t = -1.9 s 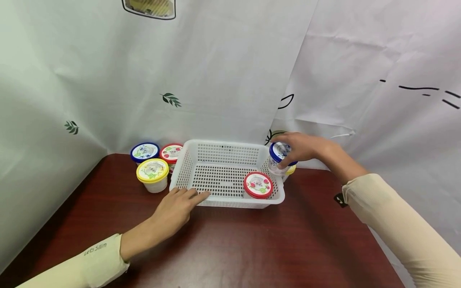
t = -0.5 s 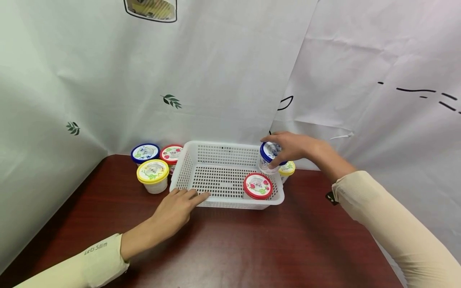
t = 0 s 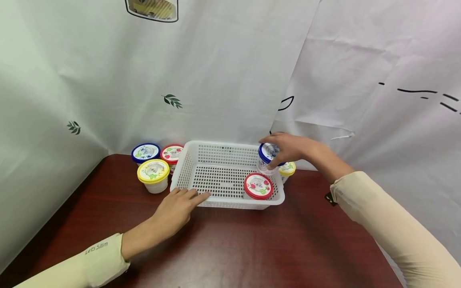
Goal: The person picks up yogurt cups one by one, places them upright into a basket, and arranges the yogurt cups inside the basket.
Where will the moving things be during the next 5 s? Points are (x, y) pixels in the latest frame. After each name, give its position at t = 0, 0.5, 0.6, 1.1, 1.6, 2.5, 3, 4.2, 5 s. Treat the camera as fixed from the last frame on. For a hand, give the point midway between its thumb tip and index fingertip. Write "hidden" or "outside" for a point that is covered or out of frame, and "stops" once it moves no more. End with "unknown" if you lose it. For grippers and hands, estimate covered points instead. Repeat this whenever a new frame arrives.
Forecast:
yogurt cup with blue lid: (269, 156) (265, 155) (265, 155) (262, 156) (261, 155) (260, 155) (257, 156) (253, 162) (251, 163)
right hand: (262, 155) (256, 154) (256, 154) (254, 155) (253, 153) (251, 152) (248, 154) (244, 159) (241, 162)

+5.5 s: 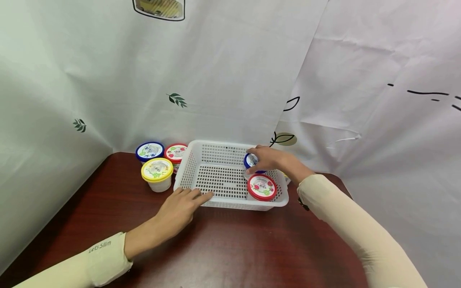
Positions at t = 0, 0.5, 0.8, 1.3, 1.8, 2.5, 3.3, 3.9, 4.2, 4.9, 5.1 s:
right hand: (244, 162) (244, 163) (244, 163) (245, 163) (244, 163) (248, 156) (267, 147) (283, 156) (284, 164) (277, 168) (276, 169)

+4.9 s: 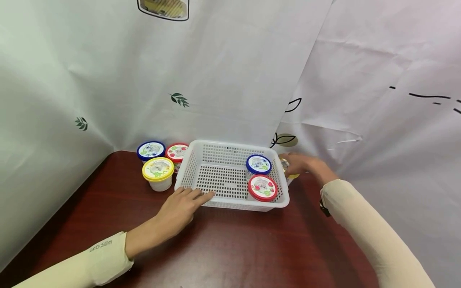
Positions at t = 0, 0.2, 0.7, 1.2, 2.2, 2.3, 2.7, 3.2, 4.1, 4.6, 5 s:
yogurt cup with yellow lid: (290, 171) (290, 171) (290, 171) (291, 172) (298, 171) (299, 170) (300, 167) (302, 163) (298, 156) (292, 157) (287, 156)
right hand: (278, 169) (277, 169) (277, 172) (278, 172) (291, 168) (291, 167) (293, 164) (295, 160) (291, 155) (284, 154) (280, 154)

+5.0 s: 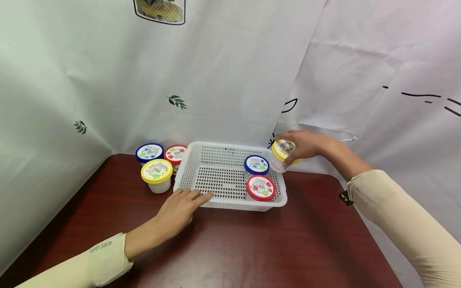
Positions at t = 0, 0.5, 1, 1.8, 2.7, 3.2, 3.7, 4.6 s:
yogurt cup with yellow lid: (284, 155) (279, 158) (273, 160) (261, 162) (251, 165) (245, 167) (240, 168) (233, 174)
right hand: (277, 154) (273, 156) (265, 159) (255, 161) (242, 165) (236, 167) (231, 168) (224, 175)

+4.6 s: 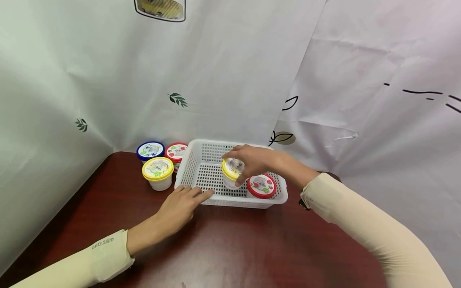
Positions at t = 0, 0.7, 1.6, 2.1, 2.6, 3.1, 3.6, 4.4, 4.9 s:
yogurt cup with yellow lid: (234, 172) (232, 177) (232, 181) stops
left hand: (199, 199) (198, 199) (198, 199) (198, 199) (198, 199) (199, 199) (199, 199) (206, 187) (190, 166)
right hand: (225, 173) (223, 177) (223, 181) (221, 182) (220, 184) (219, 185) (219, 185) (223, 180) (232, 180)

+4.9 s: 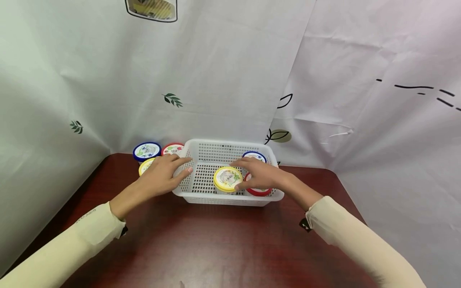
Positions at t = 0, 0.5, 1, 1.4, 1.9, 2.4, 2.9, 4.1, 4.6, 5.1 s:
yogurt cup with yellow lid: (149, 169) (149, 169) (149, 169) (149, 169) (157, 174) (157, 174) (158, 176) (155, 180) (152, 182) (152, 185)
left hand: (186, 166) (172, 159) (169, 161) (166, 162) (164, 166) (163, 169) (163, 171) (161, 179) (159, 182) (159, 186)
right hand: (228, 178) (236, 181) (243, 185) (254, 190) (262, 198) (266, 204) stops

